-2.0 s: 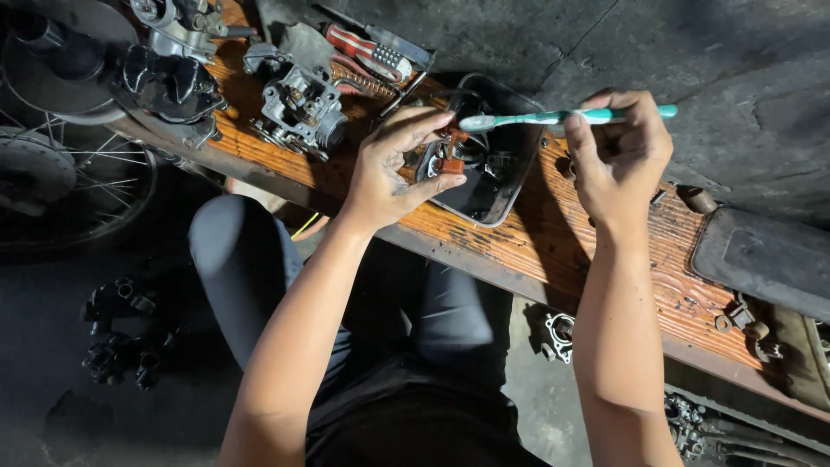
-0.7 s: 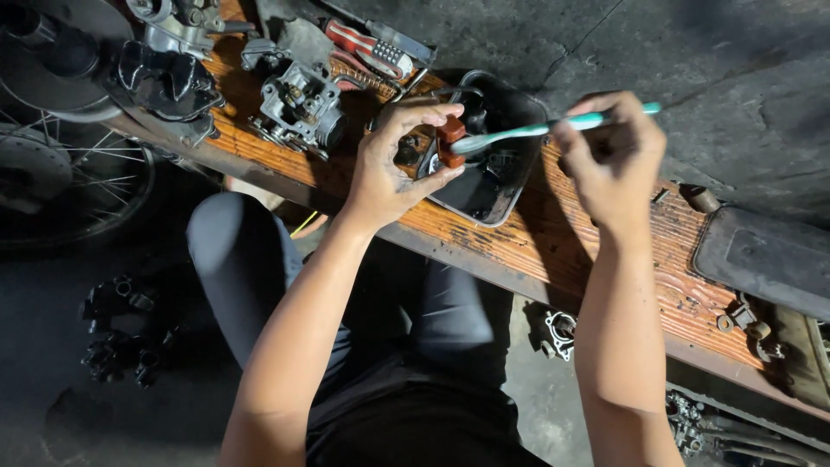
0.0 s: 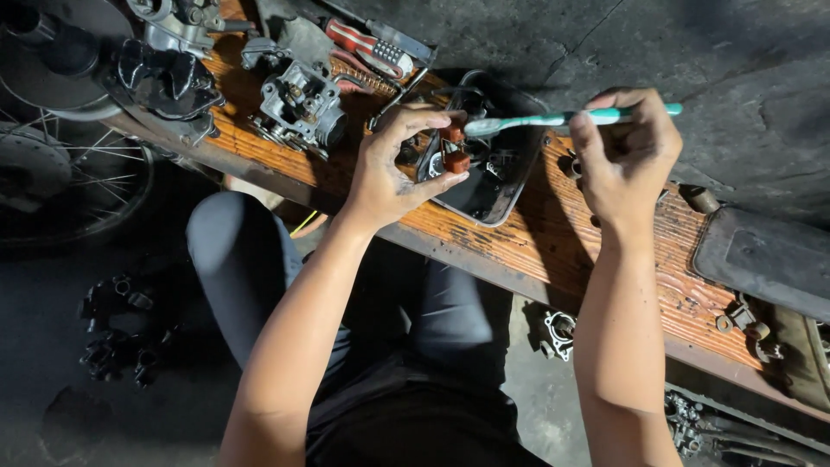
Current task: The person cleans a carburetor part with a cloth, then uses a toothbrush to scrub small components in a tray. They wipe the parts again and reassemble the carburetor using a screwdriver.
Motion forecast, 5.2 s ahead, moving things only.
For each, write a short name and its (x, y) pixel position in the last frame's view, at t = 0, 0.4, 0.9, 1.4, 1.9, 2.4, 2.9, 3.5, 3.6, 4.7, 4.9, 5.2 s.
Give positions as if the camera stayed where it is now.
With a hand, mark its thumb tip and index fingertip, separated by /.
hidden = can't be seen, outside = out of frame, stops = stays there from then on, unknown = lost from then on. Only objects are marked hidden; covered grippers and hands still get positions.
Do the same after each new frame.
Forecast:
green and white toothbrush: (572, 118) (544, 146) (570, 119) (575, 118) (579, 124) (584, 115) (573, 112) (553, 146) (537, 152) (525, 133) stops
reddish-brown carburetor float: (455, 144) (452, 140) (449, 143) (451, 142) (449, 140) (447, 137) (452, 138) (452, 134) (455, 135) (233, 32) stops
grey cloth rag: (303, 39) (303, 39) (303, 39) (303, 39) (303, 39) (303, 39) (303, 39) (303, 39) (303, 39) hidden hidden (275, 4)
left hand: (464, 175)/(446, 124) (461, 172)/(440, 116) (456, 179)/(435, 117) (457, 172)/(434, 114) (455, 171)/(431, 113) (452, 169)/(429, 114) (454, 167)/(436, 116) (457, 167)/(433, 115) (461, 168)/(436, 117) (262, 63)/(185, 4) (261, 67)/(192, 0) (276, 68)/outside
right hand: (578, 112)/(593, 115) (531, 153)/(542, 143) (577, 115)/(592, 114) (579, 116)/(604, 105) (578, 120)/(597, 108) (594, 105)/(608, 110) (583, 106)/(598, 106) (536, 153)/(548, 135) (525, 163)/(534, 143) (327, 28)/(311, 23) (303, 42)/(298, 19) outside/(294, 2)

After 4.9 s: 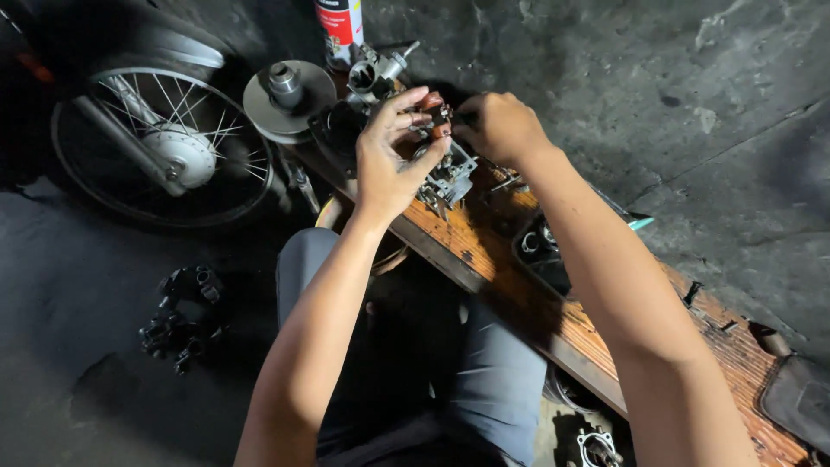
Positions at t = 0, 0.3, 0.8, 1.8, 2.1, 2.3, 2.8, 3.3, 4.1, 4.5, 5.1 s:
reddish-brown carburetor float: (436, 115) (434, 117) (471, 125) (504, 119) (509, 120) (503, 121) (510, 115) (527, 120) (506, 129) (500, 120) (489, 96)
grey cloth rag: hidden (467, 103) (478, 102) (550, 105) (531, 121) (536, 111) (544, 134) (550, 132) (538, 121) (531, 127) (521, 127)
left hand: (448, 139)/(426, 91) (453, 141)/(432, 88) (484, 139)/(463, 88) (520, 146)/(497, 92) (515, 145)/(507, 93) (521, 143)/(502, 90) (520, 129)/(510, 92) (526, 142)/(525, 108) (498, 133)/(499, 127) (492, 125)/(488, 118) (484, 118)/(476, 101)
right hand: (457, 129)/(456, 113) (472, 100)/(471, 104) (475, 106)/(477, 89) (544, 107)/(538, 116) (521, 123)/(522, 144) (529, 113)/(527, 137) (532, 131)/(514, 118) (546, 109)/(544, 140) (533, 104)/(523, 105) (520, 117)/(528, 144) (505, 122)/(517, 148)

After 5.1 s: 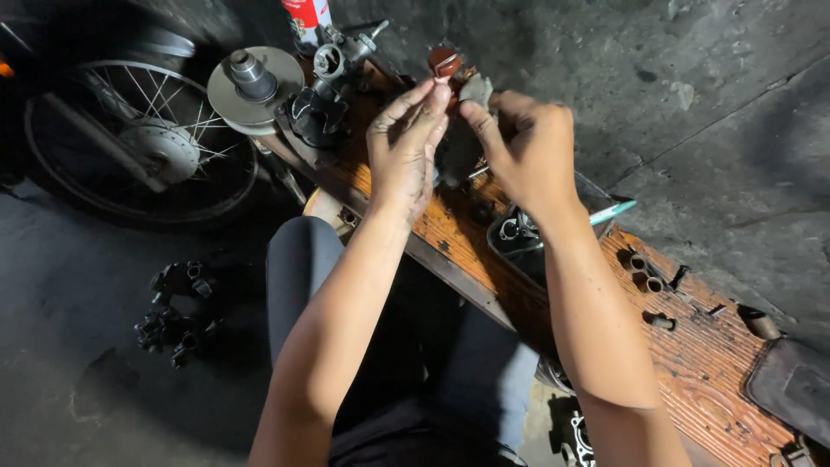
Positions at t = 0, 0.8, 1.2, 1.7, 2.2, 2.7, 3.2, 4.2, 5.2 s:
reddish-brown carburetor float: (446, 77) (455, 84) (461, 88) (453, 83) (465, 86) (460, 114) (456, 119) (405, 71) (417, 109)
grey cloth rag: (472, 110) (500, 96) (503, 90) (495, 97) (505, 93) (499, 101) (497, 102) (481, 128) (399, 101)
left hand: (442, 101)/(434, 83) (462, 113)/(458, 105) (469, 117)/(463, 108) (449, 111)/(440, 103) (453, 104)/(458, 84) (449, 116)/(457, 101) (450, 115)/(450, 95) (400, 75)/(394, 52) (421, 138)/(406, 89)
right hand: (460, 106)/(476, 133) (488, 87)/(493, 116) (481, 94)/(482, 123) (500, 77)/(502, 112) (497, 83)/(490, 101) (475, 103)/(467, 106) (475, 104)/(467, 90) (472, 113)/(482, 121) (517, 121)/(479, 104)

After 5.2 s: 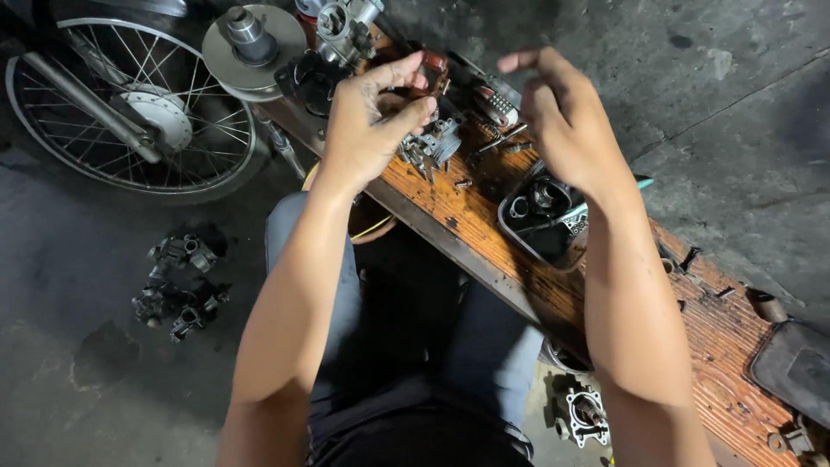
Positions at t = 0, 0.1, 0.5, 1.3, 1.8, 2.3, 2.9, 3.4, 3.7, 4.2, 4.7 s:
reddish-brown carburetor float: (432, 77) (433, 83) (428, 104) (441, 98) (472, 103) (474, 105) (474, 107) (464, 103) (457, 102) (439, 102) (440, 105)
left hand: (435, 108)/(421, 54) (435, 115)/(423, 64) (430, 119)/(423, 83) (433, 117)/(431, 88) (454, 124)/(458, 107) (457, 128)/(465, 110) (459, 133)/(462, 115) (458, 133)/(456, 111) (457, 130)/(455, 110) (434, 121)/(441, 106) (435, 121)/(438, 111)
right hand: (542, 91)/(500, 72) (544, 112)/(499, 98) (530, 124)/(486, 107) (491, 109)/(497, 88) (496, 102)/(510, 75) (494, 101)/(513, 73) (486, 105)/(511, 84) (476, 106)/(493, 80) (471, 106)/(467, 103) (463, 129)/(454, 104) (459, 139)/(454, 111)

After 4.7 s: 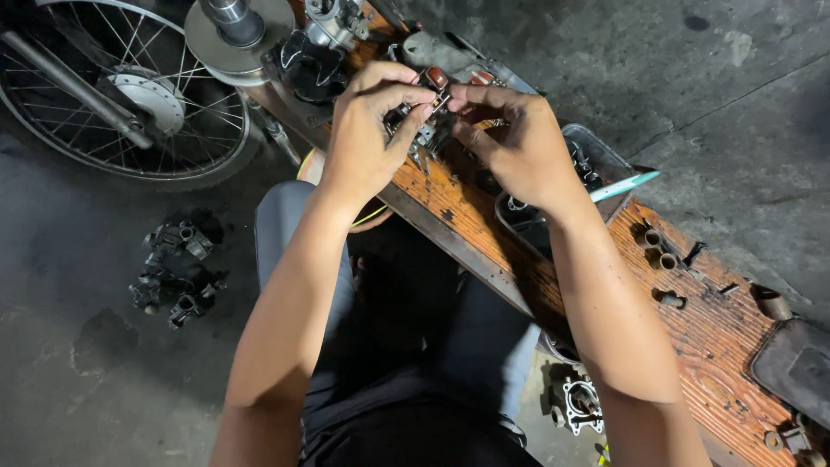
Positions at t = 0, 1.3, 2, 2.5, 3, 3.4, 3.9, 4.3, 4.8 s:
reddish-brown carburetor float: (433, 90) (424, 96) (426, 105) (434, 123) stops
left hand: (428, 106)/(432, 96) (425, 111)/(425, 87) (422, 132)/(425, 81) (440, 165)/(420, 81) (449, 152)/(451, 105) (449, 153)/(452, 105) (446, 153)/(446, 105) (448, 153)/(446, 106) (456, 155)/(449, 103)
right hand: (454, 126)/(449, 95) (453, 134)/(447, 96) (452, 138)/(449, 90) (464, 146)/(456, 101) (458, 151)/(453, 116) (451, 131)/(460, 123) (452, 132)/(453, 128) (456, 133)/(452, 125) (459, 133)/(457, 126)

